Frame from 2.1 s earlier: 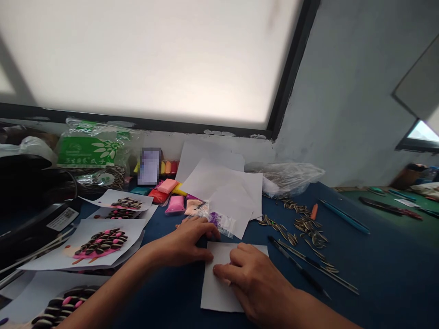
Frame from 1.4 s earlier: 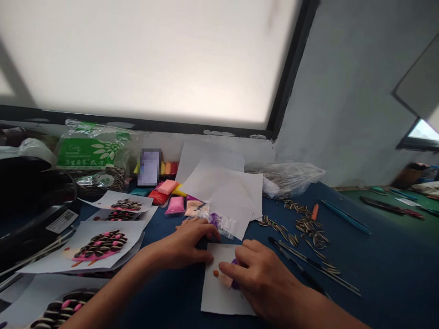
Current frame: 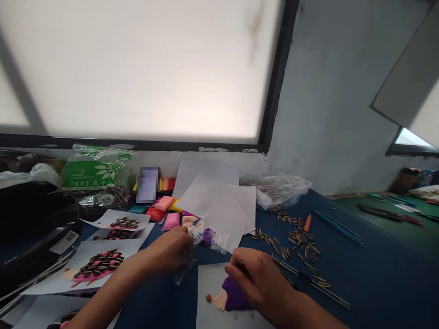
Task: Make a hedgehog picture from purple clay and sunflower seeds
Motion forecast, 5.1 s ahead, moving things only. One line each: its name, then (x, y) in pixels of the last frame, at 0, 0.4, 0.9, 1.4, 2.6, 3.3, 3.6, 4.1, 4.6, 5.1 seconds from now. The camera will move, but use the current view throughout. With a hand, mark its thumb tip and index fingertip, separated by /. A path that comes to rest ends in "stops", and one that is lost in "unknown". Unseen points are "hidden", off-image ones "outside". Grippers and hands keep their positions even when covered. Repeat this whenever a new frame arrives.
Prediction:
clear bag of brown clay: (184, 270) (211, 251) (222, 259) (224, 260) (225, 254) (221, 259) (223, 248) (223, 249) (192, 260) (196, 247)
left hand: (183, 259)/(187, 258) (217, 249)/(209, 249) (228, 253)/(217, 255) (232, 254)/(221, 256) (229, 243)/(218, 250) (231, 244)/(223, 250) (238, 268)/(230, 271) (238, 268)/(228, 276) (187, 255)/(193, 251) (188, 244)/(198, 247)
right hand: (227, 265)/(235, 282) (225, 264)/(223, 268) (227, 257)/(224, 266) (228, 262)/(228, 268) (231, 267)/(223, 259) (230, 256)/(229, 269) (236, 249)/(235, 247) (234, 249)/(231, 245) (233, 240)/(230, 250) (225, 242)/(223, 239)

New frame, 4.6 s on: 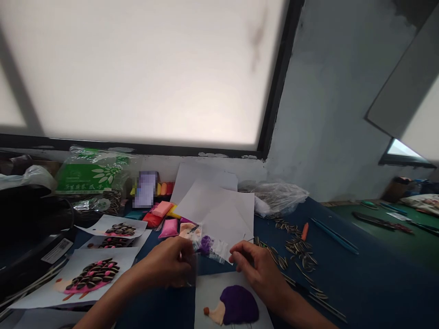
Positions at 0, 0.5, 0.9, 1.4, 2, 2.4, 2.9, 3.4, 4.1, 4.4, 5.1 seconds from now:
clear bag of brown clay: (190, 270) (194, 256) (189, 254) (180, 251) stops
clear bag of purple clay: (211, 247) (212, 246) (211, 249) (221, 257) (224, 260) (223, 258) (224, 258) (227, 267) (229, 264) (229, 264) (226, 268)
left hand: (184, 264)/(190, 259) (185, 252)/(195, 254) (200, 229)/(205, 229) (232, 257)/(224, 264) (226, 256)/(227, 258) (222, 249)/(221, 234) (225, 251)/(221, 245) (230, 258)/(225, 257) (232, 270)/(223, 259) (232, 267)/(227, 256) (233, 271)/(220, 264)
right hand: (231, 249)/(228, 260) (223, 250)/(221, 247) (227, 249)/(231, 253) (233, 251)/(230, 267) (231, 268)/(241, 258) (235, 255)/(236, 256) (237, 249)/(238, 260) (240, 259)/(230, 260) (231, 263)/(234, 274) (230, 266)/(229, 269) (226, 269)/(227, 282)

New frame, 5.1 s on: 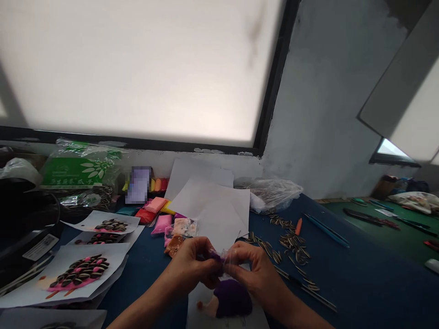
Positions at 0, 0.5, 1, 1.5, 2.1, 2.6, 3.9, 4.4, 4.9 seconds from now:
clear bag of purple clay: (218, 259) (218, 256) (218, 255) (221, 249) (227, 236) (222, 249) (193, 236) (161, 237) hidden
small white paper sheets: (220, 224) (220, 224) (220, 224) (220, 224) (220, 224) (220, 224) (219, 226) (219, 226) (225, 213)
left hand: (227, 265)/(214, 259) (226, 262)/(217, 258) (233, 258)/(217, 257) (229, 249)/(220, 249) (200, 239)/(207, 232) (184, 233)/(195, 226) (192, 251)/(204, 240) (189, 247)/(199, 237) (189, 247)/(190, 230)
right hand: (221, 264)/(221, 277) (222, 264)/(219, 270) (225, 259)/(217, 268) (227, 255)/(219, 271) (237, 236)/(240, 243) (234, 243)/(238, 247) (236, 241)/(231, 248) (224, 251)/(222, 256) (241, 226)/(237, 231)

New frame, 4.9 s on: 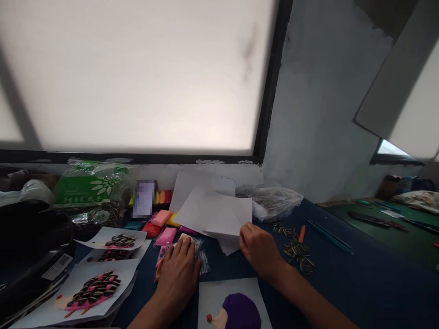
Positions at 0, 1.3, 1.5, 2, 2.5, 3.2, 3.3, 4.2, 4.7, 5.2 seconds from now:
clear bag of black clay: hidden hidden hidden hidden hidden (214, 245) (213, 246) (212, 257) (215, 261) (213, 261)
small white paper sheets: (228, 224) (236, 226) (236, 226) (236, 226) (235, 214) (237, 223) stops
left hand: (195, 259)/(195, 241) (196, 256)/(198, 242) (197, 256)/(198, 243) (201, 258)/(204, 246) (201, 258)/(202, 243) (199, 249)/(204, 244) (205, 256)/(209, 258) (215, 249)/(213, 255) (220, 252)/(218, 251) (215, 252)/(215, 247)
right hand: (244, 236)/(241, 241) (228, 263)/(221, 265) (216, 275)/(214, 273) (211, 253)/(208, 246) (222, 242)/(218, 231) (223, 256)/(221, 261) (224, 256)/(221, 263) (224, 258)/(224, 263) (224, 260)/(227, 262) (226, 256)/(223, 263)

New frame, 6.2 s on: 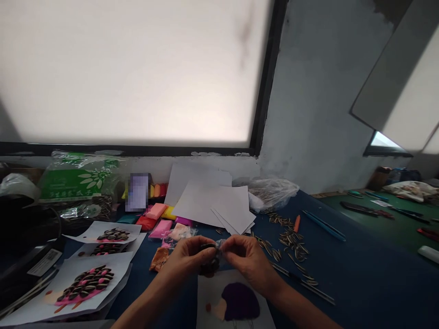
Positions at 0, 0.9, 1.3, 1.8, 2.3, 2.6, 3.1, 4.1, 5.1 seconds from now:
clear bag of black clay: (211, 259) (213, 261) (214, 263) (209, 259) (199, 253) (196, 247) (187, 250) stops
left hand: (219, 248)/(215, 249) (221, 245)/(216, 260) (224, 249)/(217, 261) (223, 252)/(210, 256) (203, 249)/(207, 245) (192, 242)/(202, 232) (242, 261)/(234, 287) (230, 251)/(219, 265) (230, 255)/(216, 267)
right hand: (218, 253)/(217, 255) (220, 253)/(214, 257) (222, 256)/(215, 260) (224, 256)/(218, 263) (238, 245)/(231, 247) (231, 264)/(229, 270) (229, 268)/(229, 277) (235, 264)/(233, 273) (237, 245)/(236, 246)

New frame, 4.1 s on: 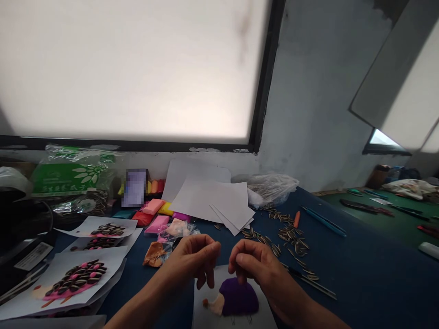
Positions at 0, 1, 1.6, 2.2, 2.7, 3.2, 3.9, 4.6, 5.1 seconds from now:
left hand: (229, 243)/(217, 258) (229, 246)/(214, 260) (239, 246)/(230, 279) (202, 268)/(212, 269) (201, 271)/(208, 273) stops
right hand: (234, 256)/(232, 265) (236, 238)/(235, 239) (224, 267)/(228, 267) (232, 289)/(227, 295) (232, 292)/(221, 295) (229, 295)/(220, 306) (226, 295)/(221, 303) (221, 306)/(214, 322) (219, 313)/(217, 319)

